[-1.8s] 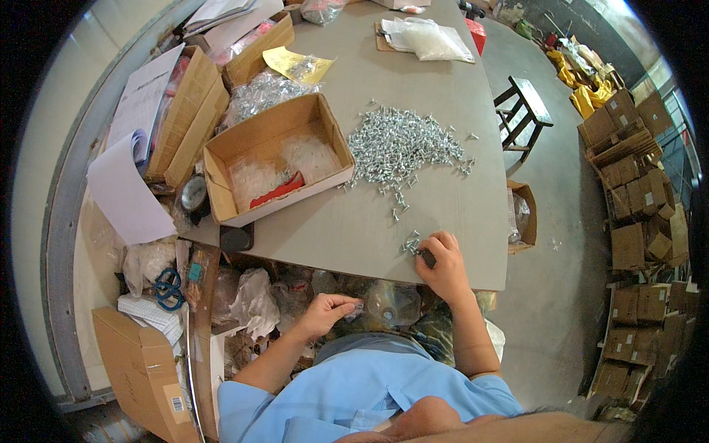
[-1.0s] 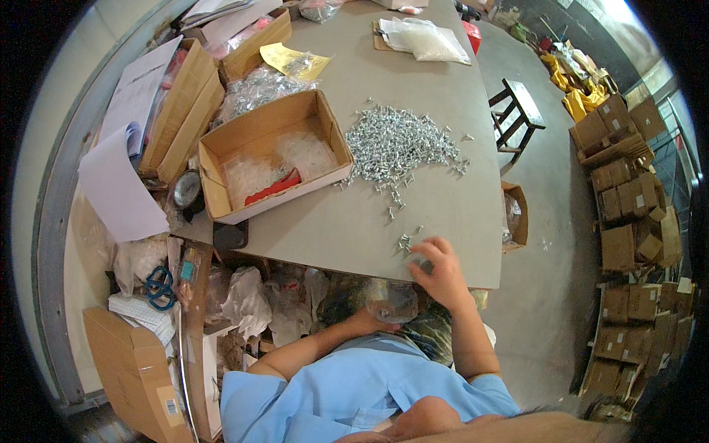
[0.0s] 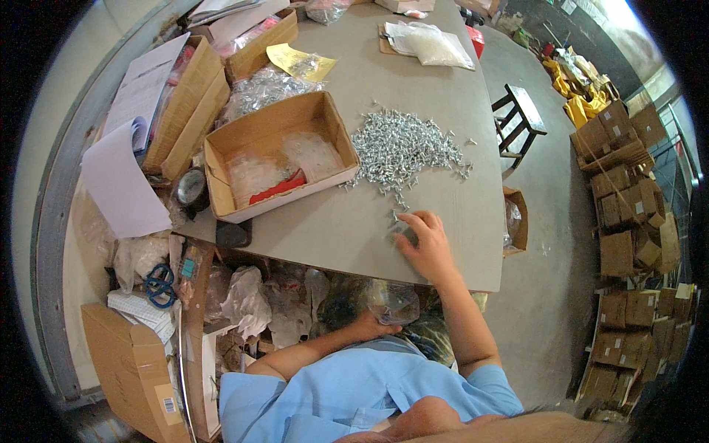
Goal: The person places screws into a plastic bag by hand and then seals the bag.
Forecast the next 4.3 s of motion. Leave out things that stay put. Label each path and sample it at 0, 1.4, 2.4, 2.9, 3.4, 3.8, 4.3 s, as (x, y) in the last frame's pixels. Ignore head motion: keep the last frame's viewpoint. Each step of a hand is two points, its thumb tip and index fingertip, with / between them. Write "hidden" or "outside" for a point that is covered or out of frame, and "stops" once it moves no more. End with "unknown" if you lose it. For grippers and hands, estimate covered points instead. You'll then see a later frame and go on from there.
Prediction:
small clear plastic bag: hidden hidden (389, 320) (385, 314) (357, 310) (364, 302) (381, 307)
small bunch of silver screws: (398, 225) (412, 244) (414, 190) (401, 296) hidden hidden hidden
left hand: (400, 331)/(396, 317) (404, 330)/(398, 323) (401, 332)/(396, 320) (400, 326)/(392, 318) (370, 324)/(365, 312) (370, 323)/(375, 289) (377, 302)/(375, 298)
right hand: (403, 235)/(407, 221) (406, 247)/(413, 237) (412, 192)/(411, 183) (405, 297)/(405, 289) (394, 301)/(392, 292) (377, 316)/(376, 307) (388, 308)/(392, 300)

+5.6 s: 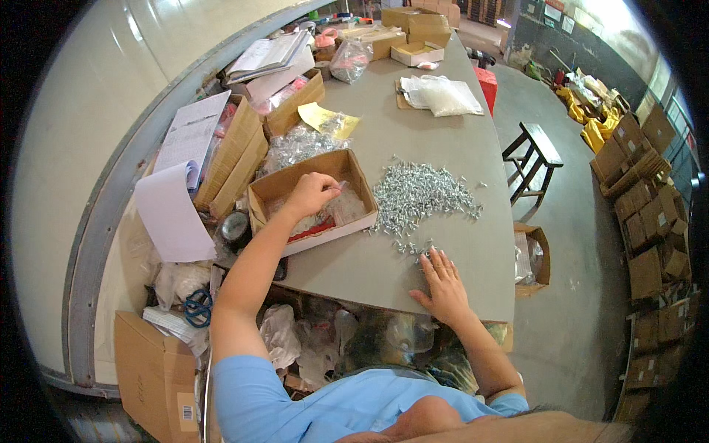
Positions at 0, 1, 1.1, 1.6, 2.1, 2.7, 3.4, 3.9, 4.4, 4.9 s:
small clear plastic bag: (337, 194) (374, 298) (376, 299) (388, 318) (366, 341) (399, 353) hidden hidden hidden hidden
small bunch of silver screws: (421, 251) (422, 271) (422, 272) (425, 272) (424, 274) (423, 275) (420, 273) (418, 266) (419, 266) (415, 294)
left hand: (337, 193)/(332, 193) (372, 289)/(381, 285) (373, 292)/(383, 287) (392, 312)/(394, 310) (377, 327)/(372, 330) (408, 362)/(405, 355) (418, 359)/(412, 350) stops
right hand: (413, 293)/(426, 255) (425, 289)/(431, 263) (425, 289)/(431, 263) (429, 287)/(434, 272) (433, 285)/(432, 273) (436, 291)/(437, 285) (417, 294)/(424, 288) (415, 274)/(419, 268) (417, 284)/(419, 275) (417, 295)/(417, 287)

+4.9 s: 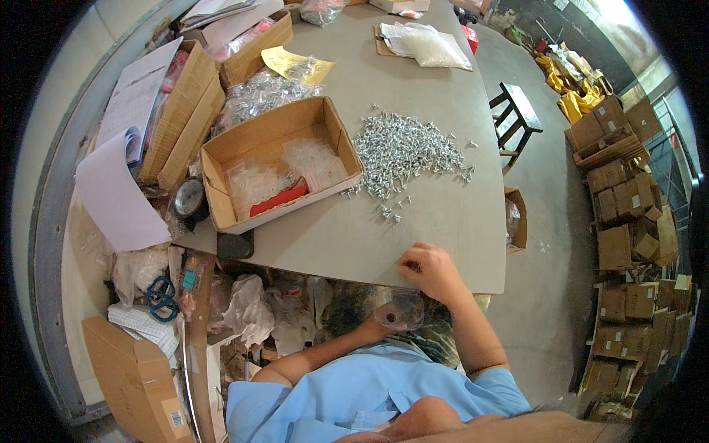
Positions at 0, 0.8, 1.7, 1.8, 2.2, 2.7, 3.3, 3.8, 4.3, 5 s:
small clear plastic bag: hidden (389, 317) (369, 306) (384, 312) (385, 310) hidden hidden hidden hidden hidden
small clear plastic bag: hidden hidden hidden hidden hidden hidden (328, 159) (311, 148) (319, 223) (347, 315)
small bunch of silver screws: (402, 265) (400, 297) hidden hidden hidden hidden hidden hidden hidden hidden
small bunch of silver screws: hidden hidden hidden hidden hidden (463, 164) (427, 185) (427, 230) stops
left hand: (406, 327)/(395, 321) (403, 325)/(395, 317) (371, 312)/(370, 295) (374, 302)/(371, 294) (385, 296)/(380, 292) (306, 102)/(300, 105) (315, 159)/(316, 157) (310, 137)/(308, 133) (320, 216)/(318, 219) (363, 323)/(356, 317)
right hand: (405, 265)/(404, 257) (406, 294)/(405, 289) (382, 319)/(383, 311) (389, 311)/(391, 301) (394, 305)/(396, 296) (462, 171)/(472, 159) (403, 213)/(424, 179) (465, 162)/(462, 149) (462, 154)/(457, 149) (444, 242)/(436, 225)

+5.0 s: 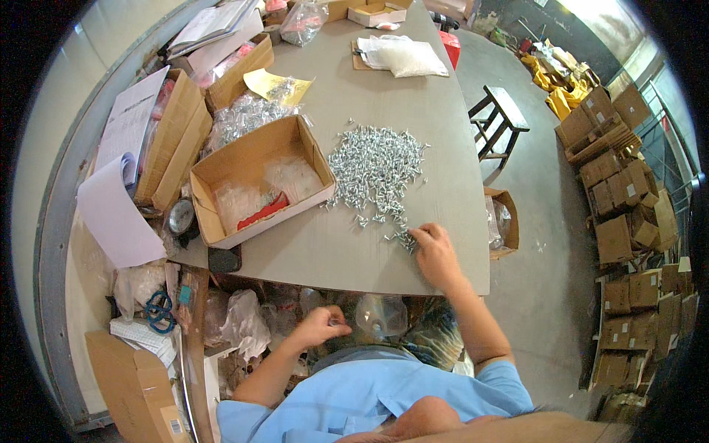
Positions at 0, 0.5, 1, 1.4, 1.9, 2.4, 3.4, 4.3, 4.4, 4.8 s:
small clear plastic bag: (336, 324) (375, 329) hidden hidden hidden hidden hidden hidden (384, 327) (369, 324)
small bunch of silver screws: (405, 239) (398, 264) (397, 264) (388, 269) (380, 288) (378, 252) (368, 273) (374, 299) hidden hidden
left hand: (351, 332)/(344, 326) (391, 339)/(386, 323) (391, 337)/(385, 326) (395, 336)/(388, 329) (396, 337)/(389, 327) (395, 338)/(388, 328) (397, 337)/(392, 327) (398, 333)/(391, 329) (397, 330)/(389, 326) (380, 336)/(374, 326)
right hand: (424, 247)/(415, 231) (409, 276)/(404, 254) (400, 272)/(403, 260) (386, 280)/(391, 271) (378, 288)/(382, 283) (381, 264)/(382, 254) (368, 271)/(370, 263) (380, 300)/(379, 292) (386, 308)/(383, 299) (385, 305)/(381, 300)

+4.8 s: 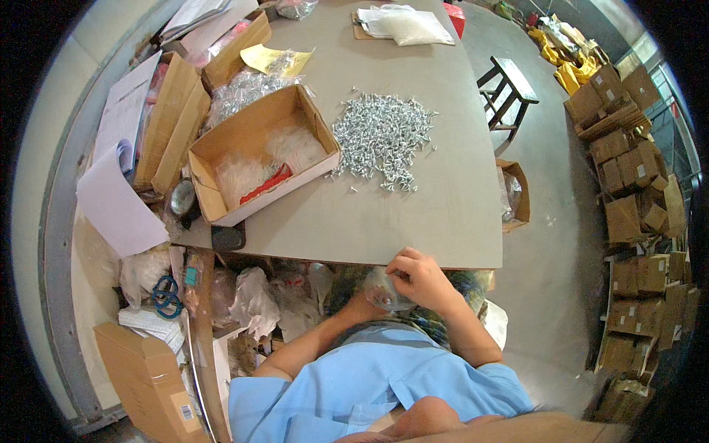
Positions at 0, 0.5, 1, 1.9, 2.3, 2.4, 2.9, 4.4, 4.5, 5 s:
small clear plastic bag: (379, 298) (355, 290) (378, 297) hidden hidden hidden hidden hidden hidden hidden
small clear plastic bag: hidden hidden hidden (312, 149) (307, 144) (302, 141) (307, 151) (388, 302) hidden hidden
small bunch of silver screws: hidden hidden hidden (387, 175) (399, 207) (399, 208) (395, 210) (408, 261) (404, 229) (391, 243)
left hand: (390, 310)/(384, 300) (368, 304)/(368, 280) (374, 282)/(372, 280) (298, 149)/(302, 146) (298, 139)/(295, 137) (297, 132)/(293, 131) (304, 142)/(312, 137) (400, 314)/(397, 304) (402, 313)/(397, 304) (406, 308)/(399, 305)
right hand: (395, 278)/(391, 273) (373, 307)/(370, 298) (385, 289)/(388, 281) (382, 217)/(387, 179) (400, 241)/(408, 200) (401, 241)/(409, 199) (398, 229)/(402, 200) (413, 263)/(412, 250) (412, 242)/(415, 227) (397, 249)/(391, 240)

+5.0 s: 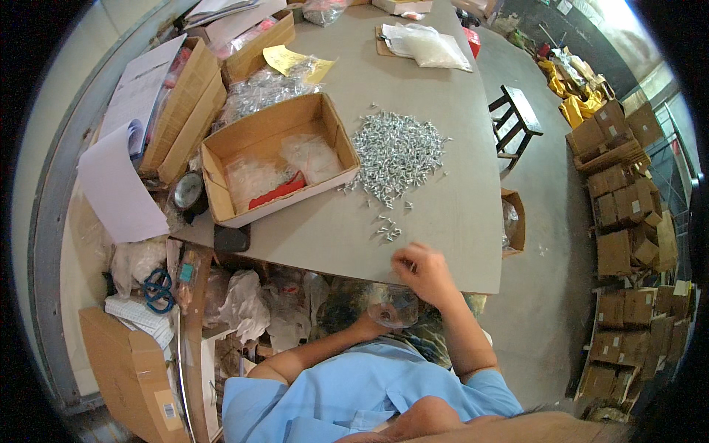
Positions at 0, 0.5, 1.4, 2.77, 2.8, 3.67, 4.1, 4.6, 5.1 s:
small clear plastic bag: hidden hidden hidden (380, 315) (379, 315) (384, 306) (392, 293) hidden hidden
small bunch of silver screws: (397, 261) (401, 243) (386, 267) (387, 281) (386, 282) hidden hidden hidden hidden
left hand: (400, 325)/(393, 321) (401, 324)/(393, 322) (402, 325)/(393, 323) (392, 324)/(387, 317) (388, 325)/(384, 316) (382, 290)/(378, 288) (394, 276)/(389, 275) (301, 95)/(293, 98) (301, 144)/(295, 144)
right hand: (401, 267)/(397, 258) (404, 252)/(403, 243) (384, 268)/(390, 261) (390, 286)/(390, 281) (389, 287)/(389, 281) (391, 300)/(395, 291) (399, 285)/(403, 280) (430, 202)/(439, 187) (387, 227)/(403, 186)

